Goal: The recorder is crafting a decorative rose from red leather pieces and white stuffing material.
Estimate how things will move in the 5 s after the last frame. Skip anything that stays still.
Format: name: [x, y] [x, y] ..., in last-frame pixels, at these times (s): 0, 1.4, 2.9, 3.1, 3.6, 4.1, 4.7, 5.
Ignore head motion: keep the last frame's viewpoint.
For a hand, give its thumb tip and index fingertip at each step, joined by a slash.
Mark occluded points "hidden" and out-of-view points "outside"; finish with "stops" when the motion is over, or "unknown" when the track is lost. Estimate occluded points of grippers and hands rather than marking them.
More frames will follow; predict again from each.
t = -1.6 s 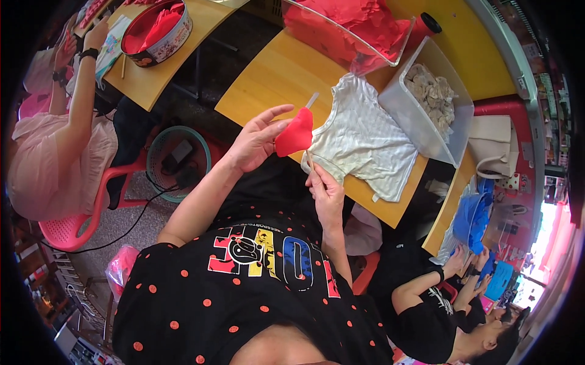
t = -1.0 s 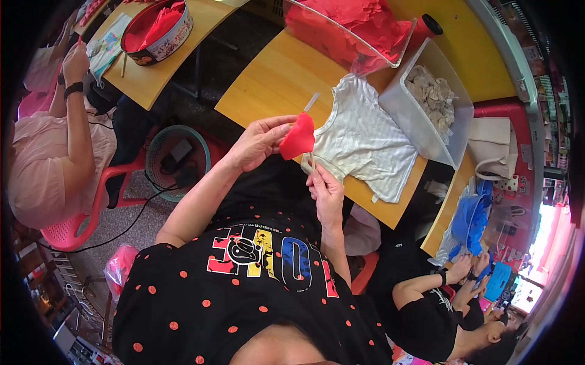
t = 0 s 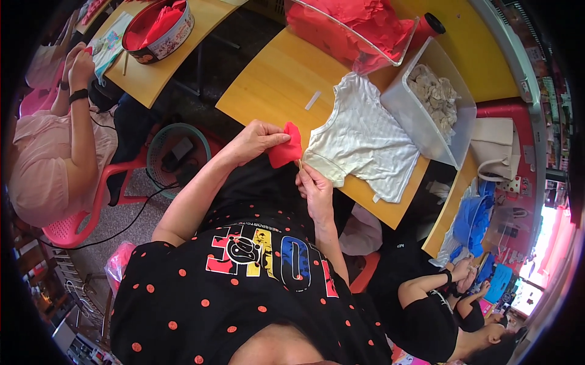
thin wooden stick: [303, 173] [292, 169] [294, 169] stops
left hand: [289, 136]/[289, 145] [282, 122]/[288, 122] [287, 117]/[295, 118] [283, 113]/[292, 113] [285, 112]/[297, 114] [288, 117]/[300, 119] [289, 121]/[299, 125] [288, 119]/[296, 122]

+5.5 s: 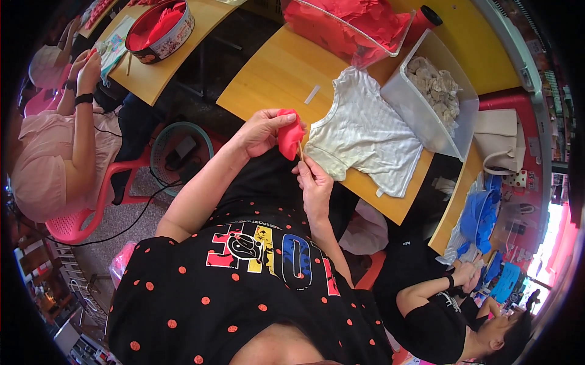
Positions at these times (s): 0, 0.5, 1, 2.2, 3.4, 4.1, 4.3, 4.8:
red leather piece: [290, 136] [295, 135] [294, 137] [295, 143] [296, 134] [303, 129] [303, 132] [299, 135]
thin wooden stick: [303, 161] [303, 159] [301, 162] [301, 169] [305, 162] [314, 160] [317, 161] [309, 161]
left hand: [293, 115]/[300, 120] [294, 110]/[303, 115] [292, 111]/[300, 114] [295, 116]/[302, 119] [294, 109]/[304, 109] [298, 95]/[306, 104] [303, 99]/[308, 106] [312, 120]/[317, 117]
right hand: [300, 163]/[299, 153] [305, 164]/[298, 155] [304, 165]/[297, 155] [303, 169]/[295, 160] [306, 168]/[300, 157] [317, 162]/[308, 153] [319, 163]/[309, 154] [312, 162]/[304, 154]

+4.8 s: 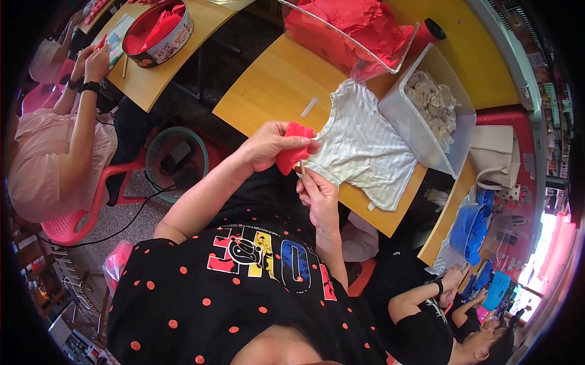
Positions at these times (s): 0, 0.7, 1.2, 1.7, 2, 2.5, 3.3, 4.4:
red leather piece: [294, 150] [299, 147] [300, 146] [297, 142] [300, 145] [317, 135] [290, 146] [312, 173]
thin wooden stick: [303, 175] [305, 177] [303, 178] [302, 173] [303, 174] [318, 167] [385, 157] [385, 169]
left hand: [308, 137]/[313, 132] [300, 128]/[306, 132] [300, 128]/[306, 130] [294, 117]/[303, 122] [295, 119]/[305, 122] [290, 106]/[304, 111] [299, 121]/[302, 133] [308, 171]/[308, 170]
right hand: [307, 176]/[299, 168] [307, 174]/[300, 164] [306, 174]/[300, 165] [305, 170]/[297, 164] [309, 174]/[300, 168] [321, 173]/[312, 166] [387, 168]/[393, 163] [331, 161]/[328, 157]

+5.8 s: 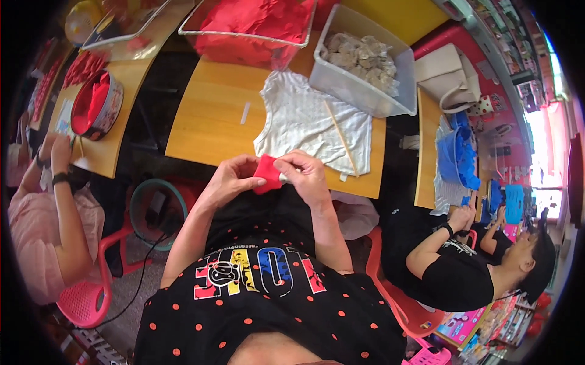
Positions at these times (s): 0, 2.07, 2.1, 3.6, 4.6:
red leather piece: [267, 173] [232, 189] [233, 189] [256, 194] [265, 202]
off-white stuffing wad: hidden [355, 52] [355, 52] [297, 227] [291, 223]
left hand: [265, 178]/[266, 170] [231, 185]/[232, 184] [232, 185]/[233, 184] [250, 200]/[265, 189] [267, 204]/[273, 198]
right hand: [277, 163]/[277, 163] [350, 51]/[354, 48] [353, 52]/[356, 49] [295, 214]/[290, 200] [284, 211]/[282, 202]

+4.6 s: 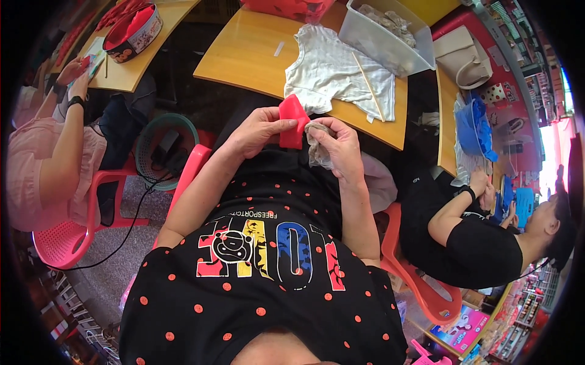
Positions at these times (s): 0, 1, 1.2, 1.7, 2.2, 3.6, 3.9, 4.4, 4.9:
red leather piece: [292, 120] [288, 125] [288, 126] [285, 124] [286, 125] [289, 125] [287, 126] [281, 124] [286, 124]
off-white stuffing wad: [318, 146] [309, 142] [309, 140] [299, 142] [303, 137] [306, 135] [304, 135] [295, 137] [299, 131]
left hand: [295, 119]/[301, 120] [292, 121]/[297, 124] [293, 122]/[297, 122] [290, 116]/[297, 122] [293, 118]/[301, 123] [297, 125]/[301, 123] [291, 121]/[297, 121] [282, 114]/[289, 118] [285, 117]/[293, 117]
right hand: [312, 130]/[311, 122] [304, 129]/[301, 123] [303, 129]/[303, 123] [296, 130]/[295, 126] [299, 129]/[300, 123] [307, 131]/[307, 127] [301, 128]/[304, 123] [290, 133]/[293, 126] [298, 128]/[298, 120]

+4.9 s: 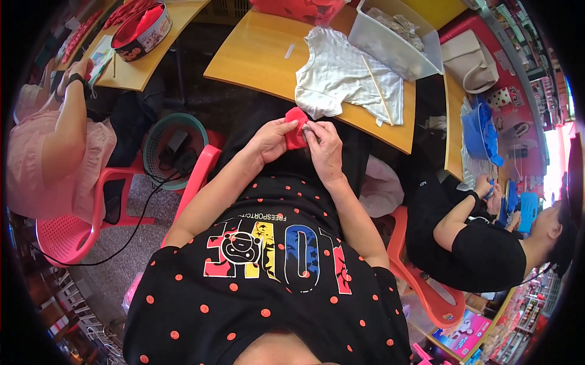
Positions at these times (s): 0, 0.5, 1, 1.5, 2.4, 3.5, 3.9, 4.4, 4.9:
red leather piece: [296, 127] [297, 129] [296, 128] [298, 132] [309, 126] [298, 130] [294, 129] [298, 130] [299, 127]
off-white stuffing wad: [309, 133] [312, 143] [311, 142] [312, 145] [322, 144] [318, 132] [310, 136] [317, 135] [310, 137]
left hand: [296, 119]/[303, 120] [301, 127]/[304, 122] [300, 131]/[304, 127] [305, 137]/[309, 134] [302, 135]/[308, 111] [299, 112]/[307, 115] [295, 111]/[305, 118] [297, 113]/[310, 120] [300, 121]/[309, 116]
right hand: [308, 131]/[308, 122] [308, 131]/[305, 123] [310, 128]/[307, 124] [309, 129]/[310, 123] [321, 125]/[316, 125] [319, 127]/[317, 120] [308, 136]/[309, 131] [313, 134]/[319, 133] [306, 133]/[307, 132]

